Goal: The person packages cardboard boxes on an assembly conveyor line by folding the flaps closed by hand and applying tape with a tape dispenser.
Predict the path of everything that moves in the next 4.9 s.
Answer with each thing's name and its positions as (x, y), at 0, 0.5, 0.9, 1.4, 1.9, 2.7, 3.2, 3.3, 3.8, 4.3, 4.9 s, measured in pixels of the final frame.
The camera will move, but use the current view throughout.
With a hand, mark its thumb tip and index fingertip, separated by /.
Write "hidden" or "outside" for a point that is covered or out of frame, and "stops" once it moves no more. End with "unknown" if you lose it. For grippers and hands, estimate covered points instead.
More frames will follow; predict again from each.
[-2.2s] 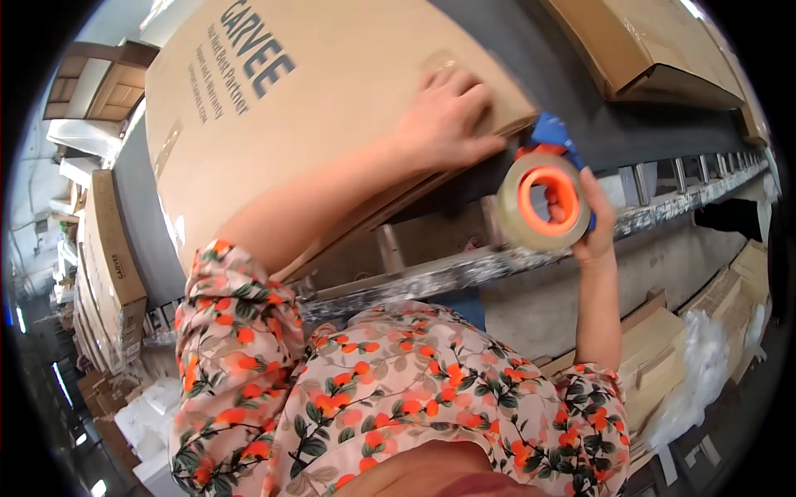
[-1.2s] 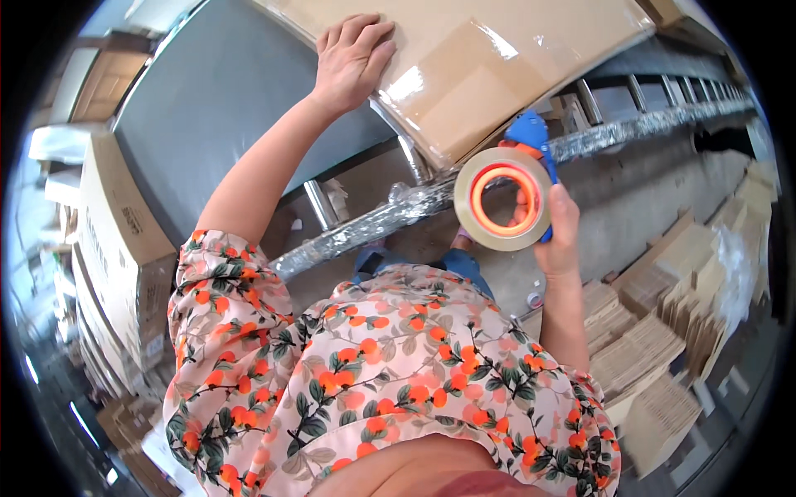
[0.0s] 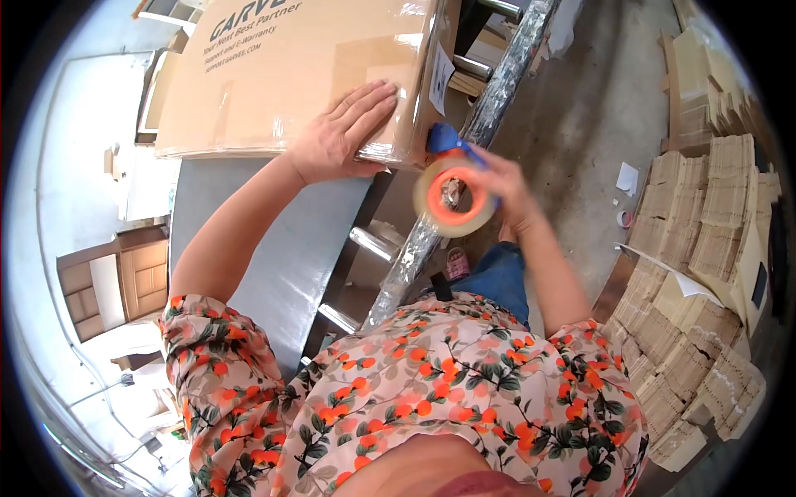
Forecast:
blue and orange tape dispenser: (454, 186) (413, 241) (514, 262) (567, 288) (589, 203) (563, 21) outside outside outside stops
large GARVEE cardboard box: (305, 68) (306, 77) (302, 70) (297, 64) (308, 51) (300, 57) (327, 38) (334, 9) (323, 5) (353, 17) (335, 18)
left hand: (376, 163)/(394, 99) (416, 204)/(420, 181) (414, 177)/(442, 139) (413, 235)/(407, 193) outside (388, 67)/(338, 69) (368, 156)/(373, 128) (401, 108)/(405, 106) (276, 63)/(259, 95) (217, 97)/(205, 122) (245, 118)/(229, 120)
right hand: (477, 174)/(465, 151) (418, 205)/(407, 205) (529, 248)/(513, 225) (589, 283)/(580, 268) (607, 201)/(596, 185) (572, 12)/(542, 22) outside outside (498, 54)/(475, 18) (490, 92)/(469, 60) (510, 90)/(484, 62)

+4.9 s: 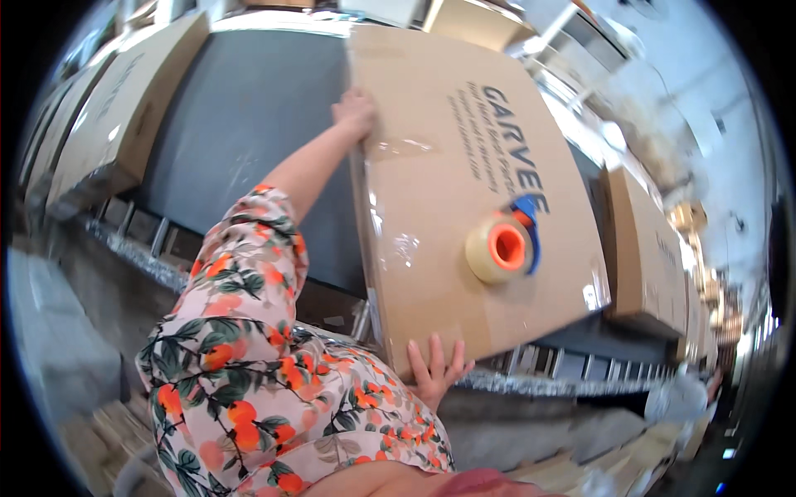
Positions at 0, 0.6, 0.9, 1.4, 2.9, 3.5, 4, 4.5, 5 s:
large GARVEE cardboard box: (466, 193) (413, 165) (434, 184) (438, 197) (383, 230) (344, 273) (311, 306) (325, 292) (291, 314)
left hand: (362, 114)/(363, 96) (346, 42)/(346, 47) (347, 43)/(350, 44) (225, 161)/(228, 165) (332, 89)/(335, 89) (223, 196)/(227, 190) (282, 343)/(291, 339) (286, 371)/(304, 355) (268, 404)/(287, 404)
right hand: (385, 370)/(408, 347) (411, 383)/(438, 375) (394, 390)/(423, 382) (568, 373)/(581, 359) (249, 320)/(253, 287) (347, 445)/(355, 423) (344, 445)/(353, 446) (336, 410)/(343, 413) (345, 426)/(370, 425)

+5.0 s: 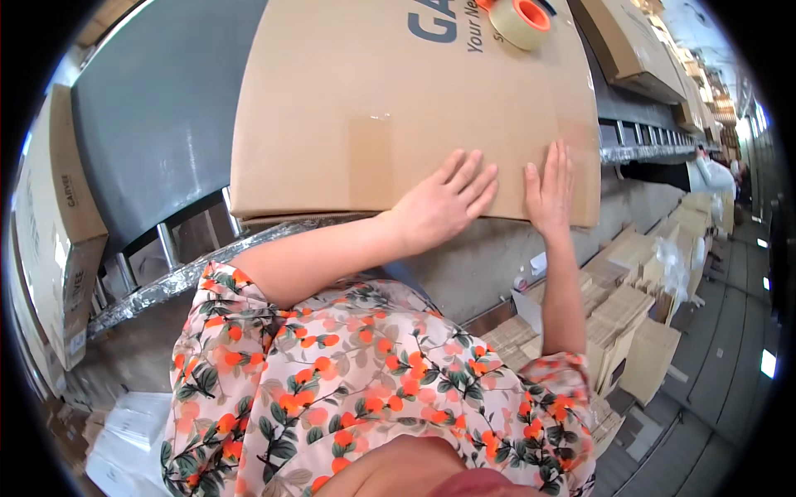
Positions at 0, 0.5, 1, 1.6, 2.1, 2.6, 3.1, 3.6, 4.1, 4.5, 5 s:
blue and orange tape dispenser: (519, 19) (482, 34) (569, 165) (490, 115) (422, 166) (392, 103) (390, 207) (514, 226) (440, 146) (372, 234) (505, 126)
large GARVEE cardboard box: (417, 99) (393, 101) (351, 30) (317, 49) (276, 55) (350, 26) (384, 50) (312, 61) (197, 81) (181, 95) (202, 97)
left hand: (461, 209)/(490, 179) (429, 219)/(457, 182) (430, 111)/(441, 64) (415, 100)/(417, 54) (416, 95)/(441, 61) (296, 132)/(279, 62) (356, 155)/(396, 112) (102, 218)/(111, 204) (55, 257)/(68, 282) (47, 265)/(59, 286) (60, 271)/(68, 294)
right hand: (542, 163)/(567, 137) (500, 40)/(498, 28) (571, 166)/(559, 151) (473, 100)/(492, 78) (413, 142)/(420, 131) (368, 71)/(390, 31) (371, 198)/(393, 165) (521, 218)/(509, 208) (461, 124)/(434, 111) (373, 214)/(352, 196) (517, 114)/(491, 120)

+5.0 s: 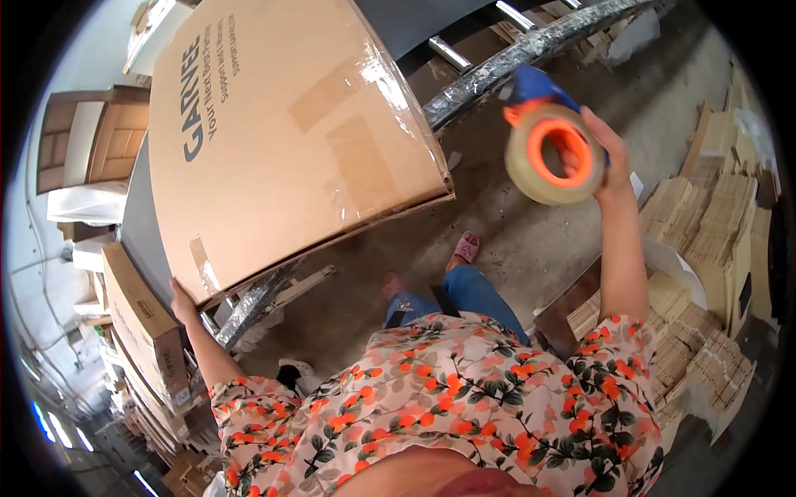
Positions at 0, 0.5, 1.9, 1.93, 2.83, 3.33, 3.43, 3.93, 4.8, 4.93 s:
blue and orange tape dispenser: (551, 143) (549, 152) (311, 329) (321, 332) (337, 334) (486, 332) (497, 305) (595, 198) hidden hidden
large GARVEE cardboard box: (286, 130) (311, 124) (272, 163) (272, 152) (286, 127) (301, 105) (294, 104) (270, 122) (213, 165) (213, 165)
left hand: (174, 276)/(182, 292) (215, 311)/(226, 323) (339, 327)/(358, 319) (333, 314)/(355, 307) (324, 309)/(342, 293) (441, 120)/(457, 78) (475, 60)/(487, 24) (465, 34)/(438, 18) outside outside
right hand: (577, 118)/(553, 128) (587, 125)/(562, 125) (325, 345)/(321, 322) (328, 346)/(323, 324) (338, 340)/(342, 317) (506, 343)/(506, 332) (522, 312)/(520, 294) (617, 192)/(602, 179) unknown

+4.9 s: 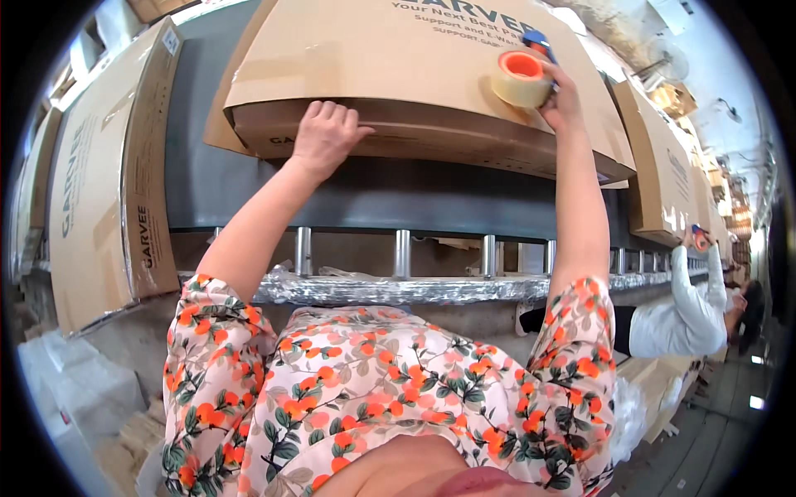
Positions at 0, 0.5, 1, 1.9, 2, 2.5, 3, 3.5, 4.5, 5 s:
blue and orange tape dispenser: (524, 73) (468, 61) stops
large GARVEE cardboard box: (429, 68) (399, 74) (410, 75) (391, 76) (390, 72) (374, 94) (349, 133) (373, 127) (412, 178) (424, 175)
left hand: (368, 129)/(346, 124) (308, 138)/(292, 126) (441, 146)/(443, 102) (429, 152)/(427, 107) (428, 151)/(425, 106) (424, 165)/(415, 119) (420, 149)/(421, 126) (388, 173)/(394, 154) (301, 244)/(301, 230) (359, 209)/(381, 185)
right hand: (546, 60)/(532, 57) (506, 104)/(523, 84) (539, 99)/(543, 91) (562, 131)/(577, 120) (553, 120)/(572, 117) (513, 31)/(523, 26) outside outside/(475, 5) (465, 26)/(480, 24) (526, 87)/(523, 79)

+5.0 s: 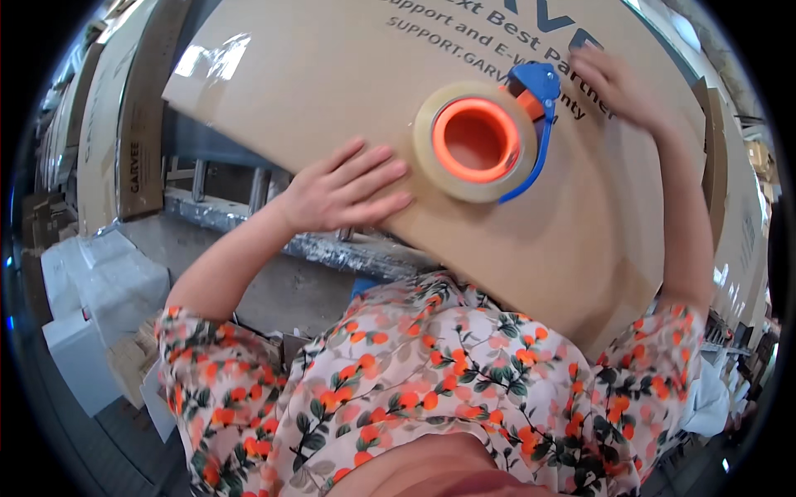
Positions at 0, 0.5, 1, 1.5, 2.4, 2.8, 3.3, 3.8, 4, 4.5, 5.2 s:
blue and orange tape dispenser: (485, 134) (485, 134) (596, 87) (644, 186) (544, 219) (702, 279) (579, 292) (665, 265) (626, 285) (590, 273) (493, 265)
large GARVEE cardboard box: (448, 112) (549, 55) (533, 51) (529, 45) (594, 95) (604, 102) (604, 107) (596, 104) (592, 103) (579, 88) (545, 71)
left hand: (381, 211)/(404, 192) (537, 170)/(569, 143) (533, 151)/(560, 127) (552, 142)/(569, 120) (582, 171)/(616, 147) (619, 212)/(644, 196) (611, 205)/(636, 190) (626, 215)/(646, 202) (625, 213)/(641, 201) (621, 222)/(655, 195) (360, 68)/(372, 25)
right hand: (581, 64)/(576, 47) (643, 117)/(639, 136) (598, 88)/(605, 110) (657, 175)/(652, 151) (557, 200)/(561, 185) (703, 245)/(704, 232) (587, 291)/(593, 276) (662, 239)/(665, 230) (621, 276)/(637, 261) (603, 264)/(599, 246) (514, 283)/(519, 225)

